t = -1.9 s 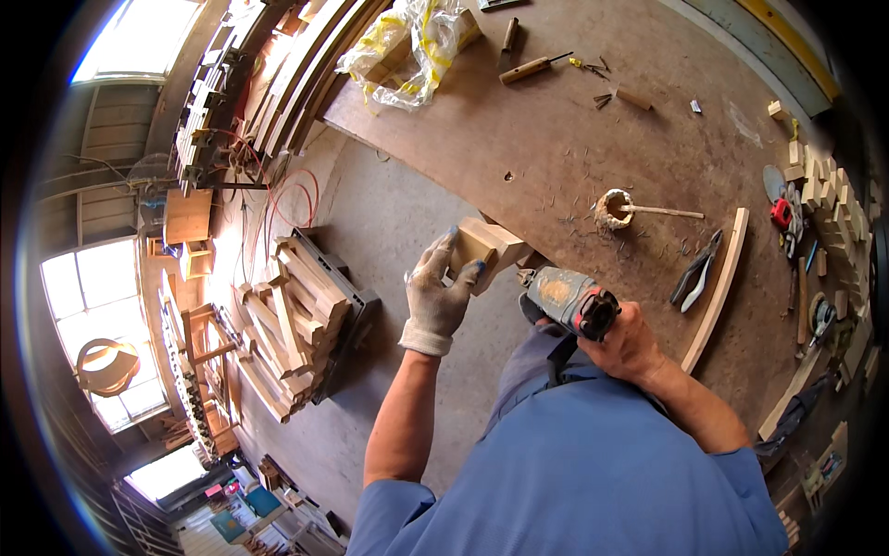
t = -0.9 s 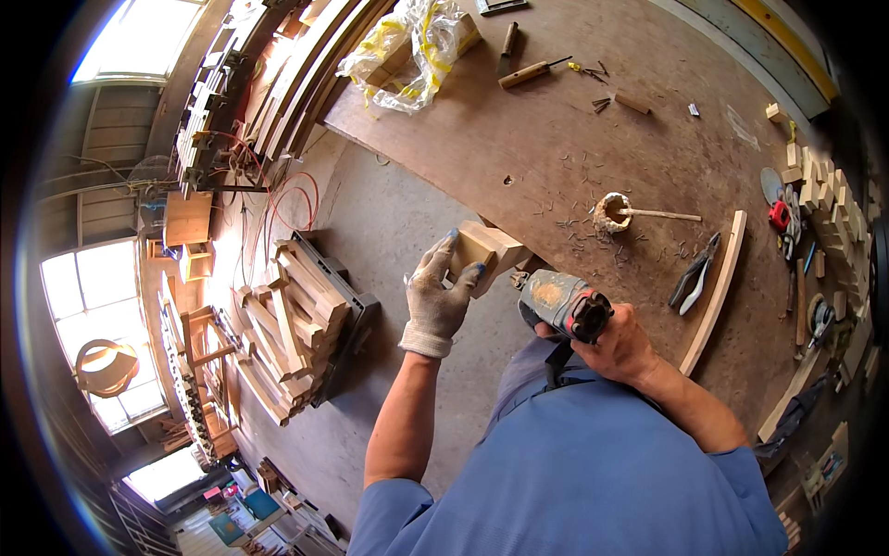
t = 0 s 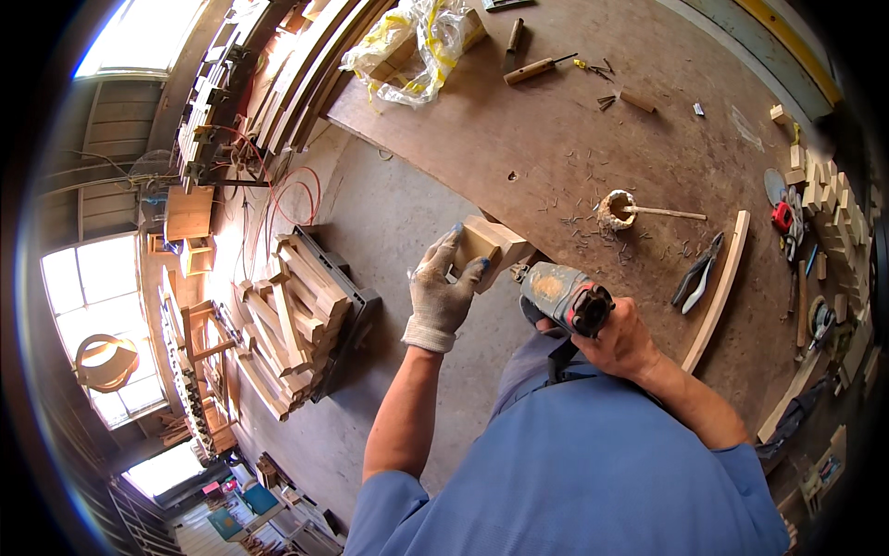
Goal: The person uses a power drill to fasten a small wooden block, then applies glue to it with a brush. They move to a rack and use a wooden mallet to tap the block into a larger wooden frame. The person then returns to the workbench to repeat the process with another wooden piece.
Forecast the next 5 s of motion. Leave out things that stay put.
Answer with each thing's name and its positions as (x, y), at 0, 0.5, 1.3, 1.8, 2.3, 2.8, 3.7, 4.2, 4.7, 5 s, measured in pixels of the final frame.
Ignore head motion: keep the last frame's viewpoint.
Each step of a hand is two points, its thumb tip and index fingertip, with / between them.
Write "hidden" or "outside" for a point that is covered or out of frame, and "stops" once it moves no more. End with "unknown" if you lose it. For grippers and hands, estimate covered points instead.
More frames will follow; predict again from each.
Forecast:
gray and red pneumatic nail gun: (564, 297) (567, 290) (557, 287) (552, 285) (557, 287) (550, 299) (538, 303) (542, 302) (600, 288) (620, 293)
left hand: (482, 265)/(459, 229) (482, 265)/(459, 228) (481, 266)/(458, 230) (482, 266)/(459, 231) (482, 266)/(458, 231) (482, 265)/(460, 228) (483, 264)/(460, 227) (482, 265)/(460, 232) (489, 282)/(458, 227) (492, 283)/(458, 226)
right hand: (579, 326)/(578, 308) (578, 323)/(582, 309) (567, 320)/(569, 303) (564, 318)/(564, 299) (565, 321)/(566, 301) (559, 329)/(559, 308) (554, 327)/(553, 310) (553, 330)/(555, 310) (604, 319)/(612, 309) (625, 324)/(630, 315)

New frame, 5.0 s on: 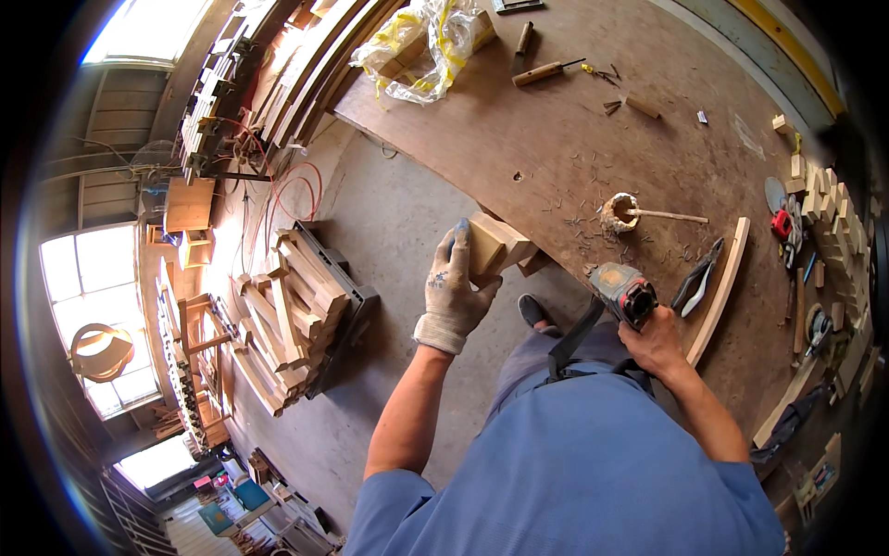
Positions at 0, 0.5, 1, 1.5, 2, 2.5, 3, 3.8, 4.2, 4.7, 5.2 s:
gray and red pneumatic nail gun: (621, 295) (617, 296) (619, 297) (615, 293) (602, 292) (561, 291) (554, 286) (551, 303) (545, 306) (560, 310) (687, 257)
curved wooden beam with end blocks: (500, 246) (501, 250) (505, 255) (503, 254) (499, 260) stops
left hand: (495, 281)/(464, 223) (485, 283)/(469, 223) (477, 281)/(479, 225) (491, 272)/(476, 224) (468, 280)/(477, 231) (470, 261)/(456, 224) stops
right hand: (626, 325)/(631, 316) (622, 326)/(626, 316) (622, 328)/(627, 318) (620, 324)/(624, 313) (608, 327)/(612, 316) (566, 331)/(570, 307) (565, 319)/(574, 310) (562, 330)/(562, 310) (559, 329)/(559, 314) (571, 336)/(572, 320) (691, 295)/(702, 267)

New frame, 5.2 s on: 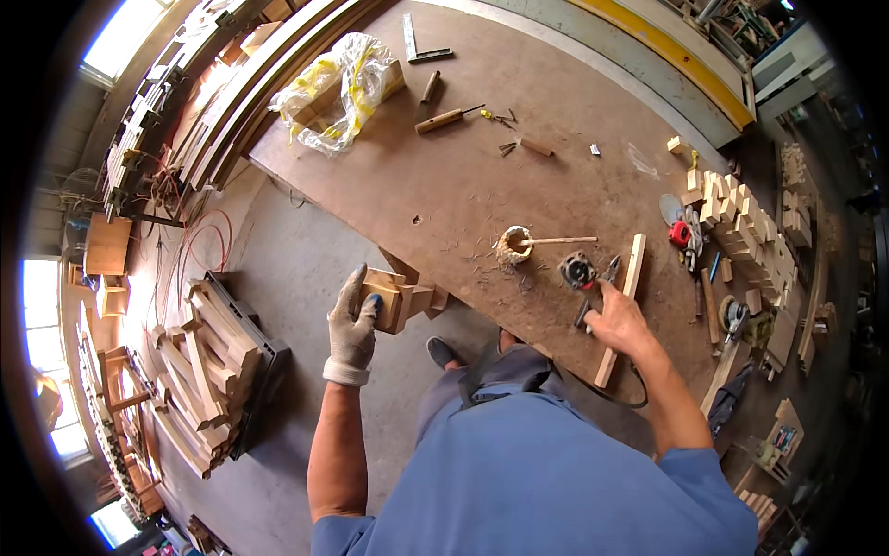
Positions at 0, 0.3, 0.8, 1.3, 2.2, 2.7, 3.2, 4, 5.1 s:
gray and red pneumatic nail gun: (585, 278) (622, 248) hidden hidden hidden hidden hidden hidden hidden
curved wooden beam with end blocks: (399, 300) (400, 297) (412, 307) (407, 282) (319, 467) (263, 534) (324, 533) (324, 554) (266, 536)
left hand: (374, 302)/(364, 270) (381, 298)/(369, 266) (399, 285)/(377, 258) (391, 292)/(364, 269) (358, 443)/(335, 445) (304, 520)/(285, 539) (333, 531)/(335, 543) (313, 545)/(322, 544) (261, 532)/(270, 532)
right hand: (593, 312)/(601, 285) (627, 277)/(630, 249) (424, 331)/(434, 267) (418, 300)/(421, 262) (325, 507)/(282, 488) (251, 554)/(227, 527) (248, 498)/(254, 487) (249, 472)/(251, 464) (200, 463)/(203, 458)

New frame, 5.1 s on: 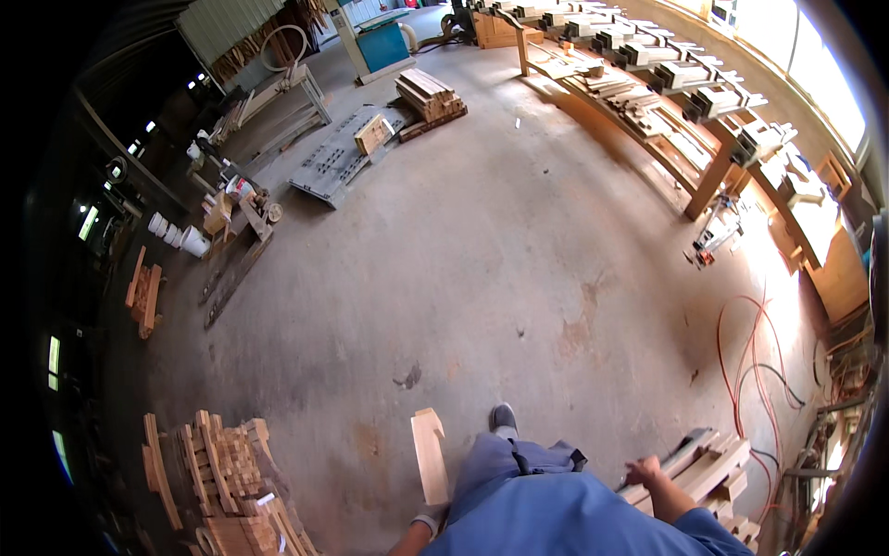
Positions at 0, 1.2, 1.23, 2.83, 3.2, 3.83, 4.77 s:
curved wooden beam with end blocks: (435, 482) (449, 257) (450, 248) (443, 81) (461, 35) (493, 1) (518, 10)
left hand: (451, 502)/(442, 503) (467, 259)/(457, 270) (467, 252)/(456, 263) (452, 81)/(443, 83) (462, 36)/(453, 33) (487, 3)/outside (510, 9)/(521, 3)
right hand: (621, 464)/(622, 466) (592, 203)/(597, 209) (593, 205)/(598, 213) (537, 98)/(536, 107) (531, 92)/(530, 98) (537, 100)/(535, 106) (478, 59)/(475, 61)

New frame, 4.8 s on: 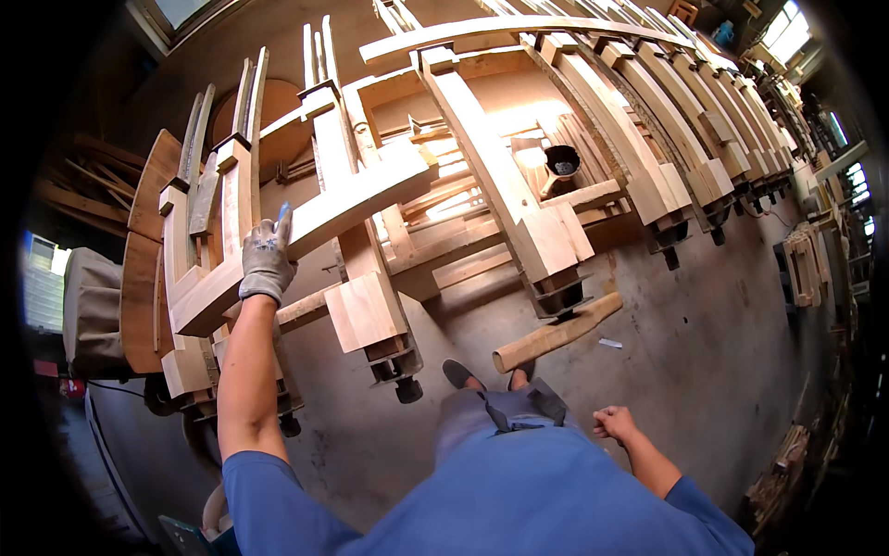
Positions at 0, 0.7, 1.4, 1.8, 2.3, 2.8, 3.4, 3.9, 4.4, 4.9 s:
wooden clamp-turning handle: (558, 334) (558, 334) (558, 334) (558, 334) (558, 334) (558, 334) (558, 334) (558, 334) (558, 334) (540, 336)
left hand: (289, 263)/(285, 206) (465, 312)/(464, 283) (560, 359)/(558, 342) (541, 371)/(537, 351) (446, 380)/(432, 367) (464, 410)/(454, 399) (473, 412)/(460, 403) (479, 410)/(469, 399) (490, 379)/(479, 357) (584, 272)/(580, 223)
right hand: (594, 413)/(594, 419) (591, 378)/(592, 382) (553, 306)/(552, 285) (572, 296)/(575, 271) (512, 351)/(500, 316) (408, 372)/(396, 344) (408, 374)/(403, 343) (410, 370)/(403, 344) (553, 370)/(563, 368) (618, 296)/(593, 311)

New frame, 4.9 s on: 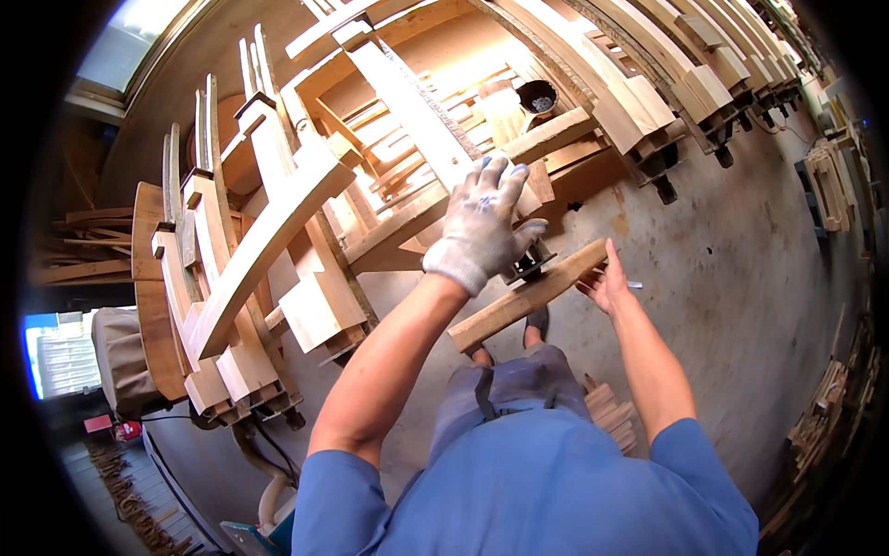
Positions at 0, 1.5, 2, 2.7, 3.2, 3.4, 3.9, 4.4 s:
wooden clamp-turning handle: (531, 295) (532, 299) (533, 308) (543, 329) (532, 308) (531, 308) (530, 299) (530, 299)
right hand: (611, 241)/(590, 258) (490, 354)/(492, 353) (587, 263)/(561, 273) (575, 292)/(544, 298) (565, 268)/(532, 271) (564, 267)/(532, 275) (482, 244)/(526, 165) (491, 203)/(527, 138)

